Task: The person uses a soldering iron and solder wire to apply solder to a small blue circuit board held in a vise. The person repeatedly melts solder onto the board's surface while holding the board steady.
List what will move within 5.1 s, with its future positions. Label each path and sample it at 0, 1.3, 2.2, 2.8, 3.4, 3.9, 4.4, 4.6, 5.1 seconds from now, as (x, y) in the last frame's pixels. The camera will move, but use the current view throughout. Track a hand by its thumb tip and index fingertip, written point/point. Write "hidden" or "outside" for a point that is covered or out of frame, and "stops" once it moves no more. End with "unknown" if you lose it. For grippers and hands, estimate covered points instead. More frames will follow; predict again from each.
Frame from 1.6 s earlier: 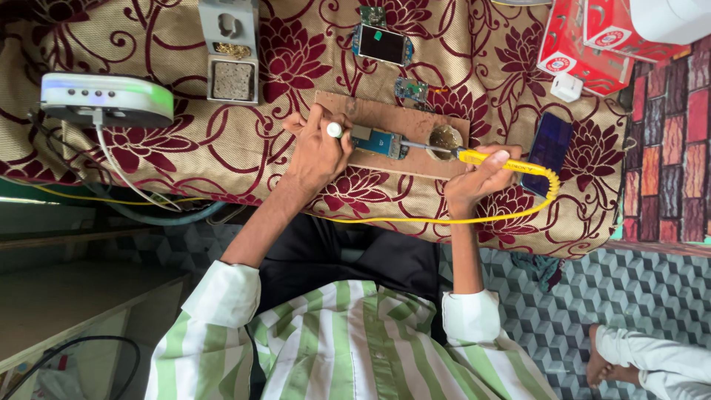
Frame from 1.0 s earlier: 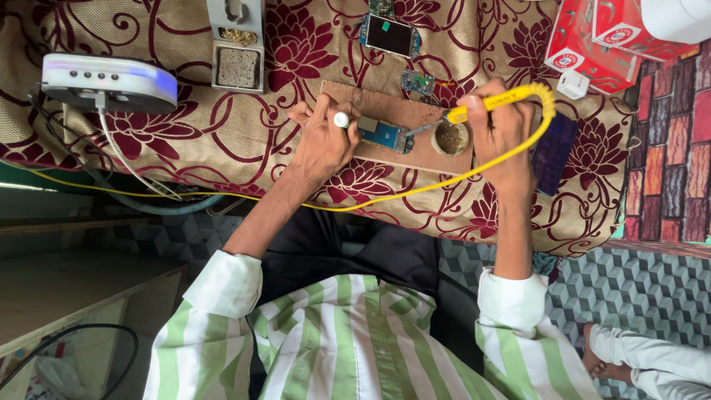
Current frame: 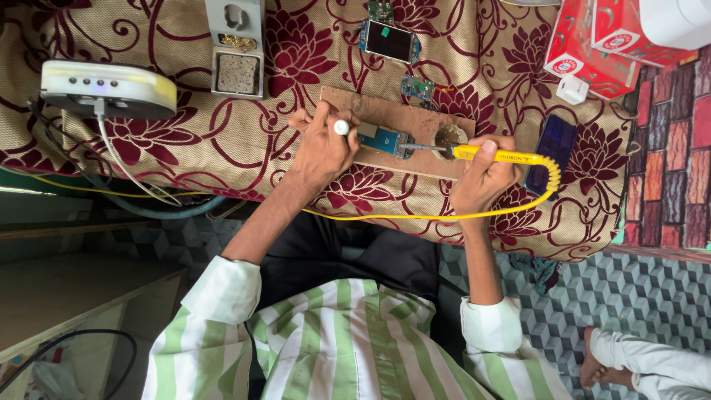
yellow soldering iron: (468, 152) (470, 123) (480, 158) (473, 160) (466, 147) (474, 162) (471, 155) stops
green pen-shaped tool with white cap: (342, 129) (337, 123) (330, 116) (332, 117) stops
right hand: (489, 140)/(474, 146) (469, 115)/(467, 117) (489, 159)/(486, 151) (489, 153)/(481, 154) (480, 134)/(478, 141) (490, 152)/(481, 155) (487, 145)/(480, 151) stops

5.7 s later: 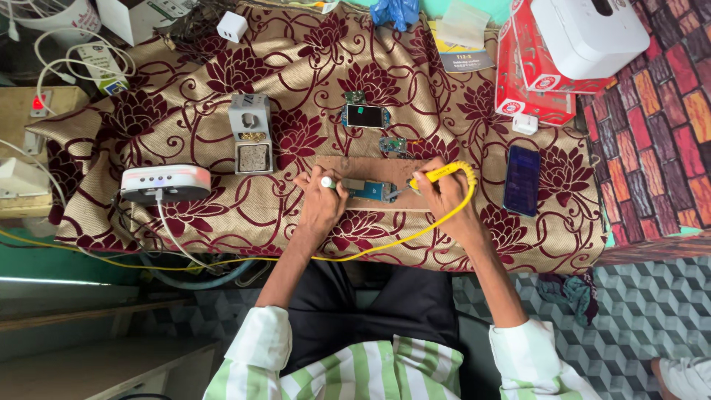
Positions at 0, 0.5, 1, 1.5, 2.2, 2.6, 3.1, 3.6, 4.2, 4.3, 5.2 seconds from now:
yellow soldering iron: (421, 181) (448, 189) (460, 213) (458, 213) (454, 205) (482, 206) (478, 205) (455, 206) (446, 197) (446, 197) (443, 192)
green pen-shaped tool with white cap: (329, 183) (330, 189) (335, 193) (335, 197) (341, 202) stops
left hand: (340, 184)/(336, 184) (341, 189)/(337, 187) (346, 191)/(342, 193) (345, 193)/(342, 194) (350, 195)/(345, 200) (351, 197)/(347, 201) (350, 196)/(345, 200) (350, 199)/(348, 201) stops
right hand: (418, 174)/(426, 177) (456, 181)/(454, 184) (483, 217)/(465, 211) (477, 211)/(461, 211) (477, 202)/(459, 205) (502, 208)/(488, 209) (502, 204)/(485, 204) (476, 202)/(460, 204) (459, 190)/(449, 199) (460, 189)/(451, 198) (455, 183)/(447, 193)

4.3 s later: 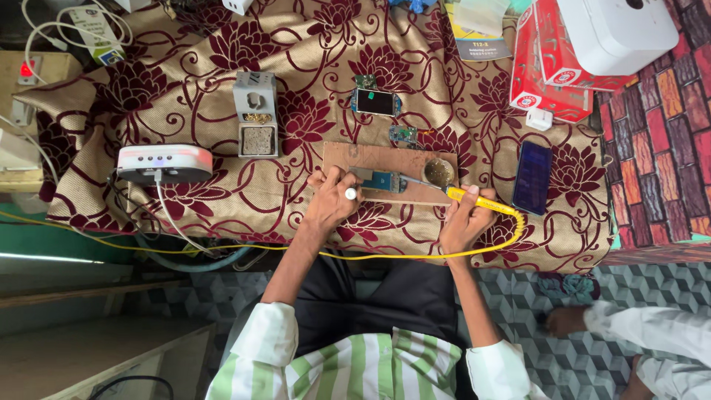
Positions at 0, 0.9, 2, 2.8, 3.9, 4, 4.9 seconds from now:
yellow soldering iron: (458, 193) (455, 189) (447, 169) (440, 159) (436, 174) (439, 174) (481, 194)
green pen-shaped tool with white cap: (352, 192) (349, 196) (350, 192) (345, 190) (351, 202) (344, 194) (345, 178)
left hand: (357, 188)/(354, 189) (355, 193)/(353, 192) (356, 188)/(354, 191) (354, 188)/(350, 193) (358, 198)/(357, 201) (356, 192)/(351, 200) (357, 179)/(355, 169)
right hand: (474, 186)/(463, 195) (469, 180)/(459, 190) (453, 156)/(457, 169) (438, 151)/(446, 158) (438, 170)/(438, 175) (440, 172)/(439, 177) (502, 187)/(486, 188)

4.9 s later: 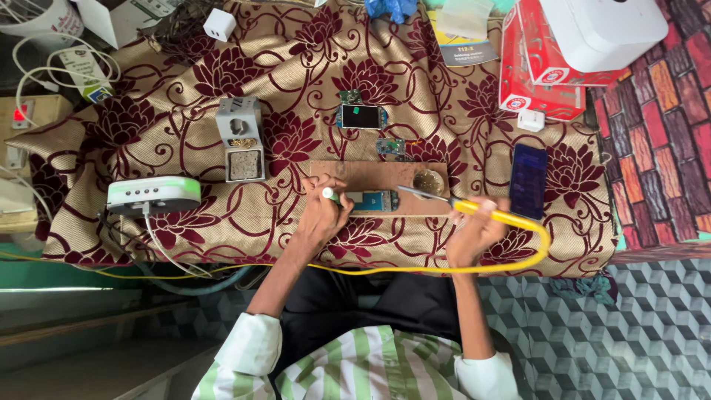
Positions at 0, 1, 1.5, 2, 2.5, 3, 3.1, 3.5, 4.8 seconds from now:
yellow soldering iron: (467, 207) (441, 207) (431, 204) (404, 182) (416, 192) (415, 196) (414, 193) (418, 185) (500, 226)
left hand: (344, 195)/(340, 186) (346, 195)/(340, 190) (347, 194)/(343, 185) (345, 195)/(342, 187) (346, 195)/(342, 185) (345, 195)/(342, 186) (346, 194)/(341, 187) (346, 195)/(343, 187) (349, 199)/(343, 202)
right hand: (487, 199)/(472, 201) (458, 195)/(448, 205) (445, 188)/(438, 200) (397, 170)/(409, 183) (410, 184)/(413, 189) (414, 189)/(416, 192) (413, 187)/(414, 191) (413, 184)/(420, 185) (518, 230)/(507, 223)

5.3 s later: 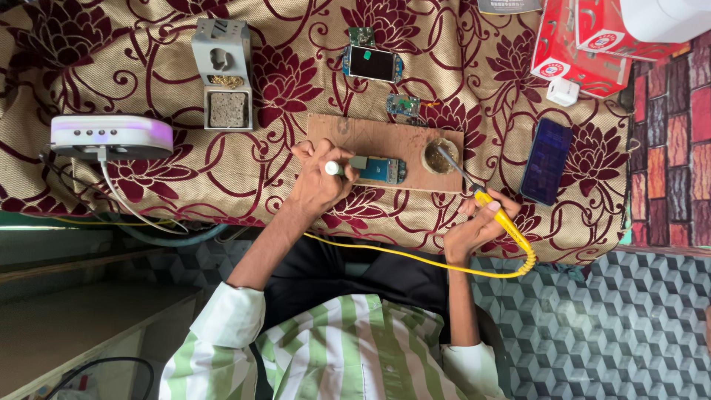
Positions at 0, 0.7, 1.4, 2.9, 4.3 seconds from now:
yellow soldering iron: (484, 200) (497, 211) (468, 205) (473, 176) (476, 201)
right hand: (499, 205)/(492, 195) (518, 218)/(492, 205) (491, 208)/(469, 201) (487, 166)/(479, 193) (497, 206)/(478, 197)

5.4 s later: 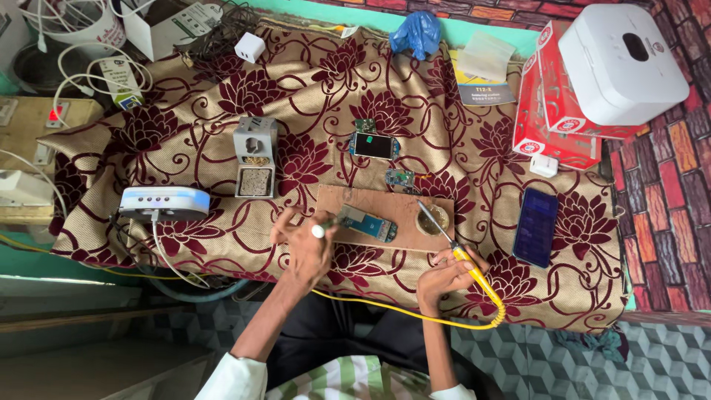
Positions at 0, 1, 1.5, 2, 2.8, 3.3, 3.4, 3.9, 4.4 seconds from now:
green pen-shaped tool with white cap: (324, 228) (329, 221) (336, 203) (330, 207) (314, 196) (317, 197) (318, 197) (312, 198) (319, 203)
left hand: (331, 223)/(332, 221) (325, 213)/(336, 216) (329, 207)/(342, 204) (328, 207)/(343, 208) (314, 200)/(328, 204) (320, 197)/(329, 201) (322, 197)/(329, 202) (310, 200)/(326, 203) (321, 207)/(331, 207)

